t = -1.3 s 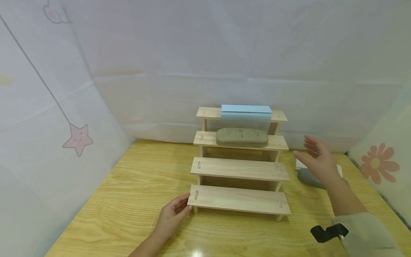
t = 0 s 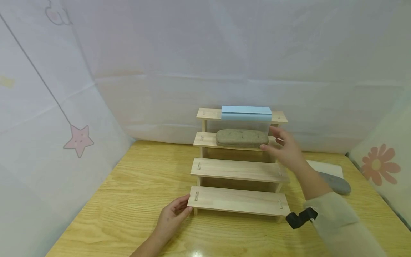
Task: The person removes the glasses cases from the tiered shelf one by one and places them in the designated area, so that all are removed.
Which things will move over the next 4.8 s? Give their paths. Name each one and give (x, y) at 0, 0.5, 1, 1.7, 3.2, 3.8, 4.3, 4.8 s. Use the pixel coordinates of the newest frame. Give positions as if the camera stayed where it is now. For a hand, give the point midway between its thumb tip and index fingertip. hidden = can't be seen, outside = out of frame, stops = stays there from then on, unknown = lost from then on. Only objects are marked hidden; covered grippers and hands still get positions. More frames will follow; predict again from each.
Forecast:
olive-brown oval glasses case: (242, 138) (242, 138) (242, 138) (242, 138) (244, 137) (258, 133) (271, 131) (284, 131)
right hand: (259, 136) (251, 136) (245, 136) (240, 138) (244, 137) (259, 135) (272, 132) (285, 131)

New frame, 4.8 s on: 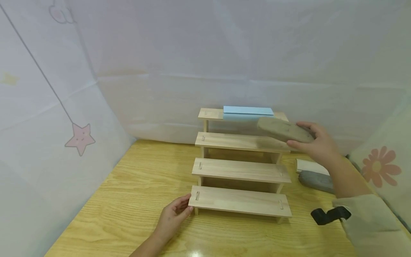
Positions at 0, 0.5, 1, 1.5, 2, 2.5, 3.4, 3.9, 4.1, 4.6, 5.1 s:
olive-brown oval glasses case: (286, 131) (305, 134) (323, 142) (337, 153) (343, 167) (340, 179) (330, 197) (328, 202) stops
right hand: (287, 132) (305, 134) (324, 140) (340, 154) (345, 167) (342, 181) (332, 199) (329, 203) (329, 203) (330, 203) (334, 201)

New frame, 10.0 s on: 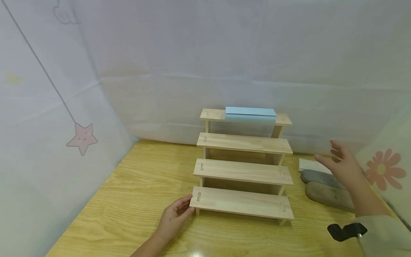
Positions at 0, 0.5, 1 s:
right hand: (318, 147) (306, 131) (292, 122)

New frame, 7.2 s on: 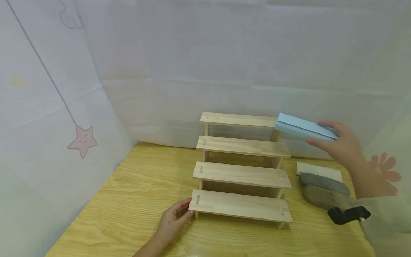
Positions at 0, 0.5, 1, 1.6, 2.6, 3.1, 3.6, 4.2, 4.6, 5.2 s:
light blue rectangular glasses case: (306, 129) (320, 135) (333, 143) (346, 159) (344, 188) (343, 200) (340, 212) (337, 219) stops
right hand: (307, 131) (321, 136) (336, 143) (347, 161) (347, 192) (345, 203) (343, 215) (340, 220) (339, 221) (339, 223)

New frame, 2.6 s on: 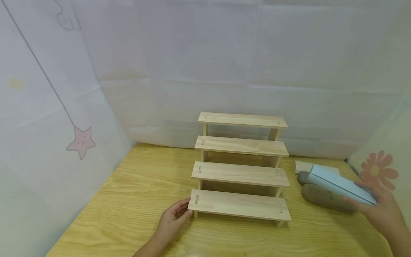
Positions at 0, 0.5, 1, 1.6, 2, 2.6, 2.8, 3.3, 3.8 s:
light blue rectangular glasses case: (342, 186) (341, 198) (339, 210) (336, 217) (335, 218) (335, 219) (335, 219) (336, 219) (338, 219)
right hand: (345, 190) (344, 201) (341, 213) (339, 218) (338, 219) (337, 221) (337, 221) (339, 221) (346, 221)

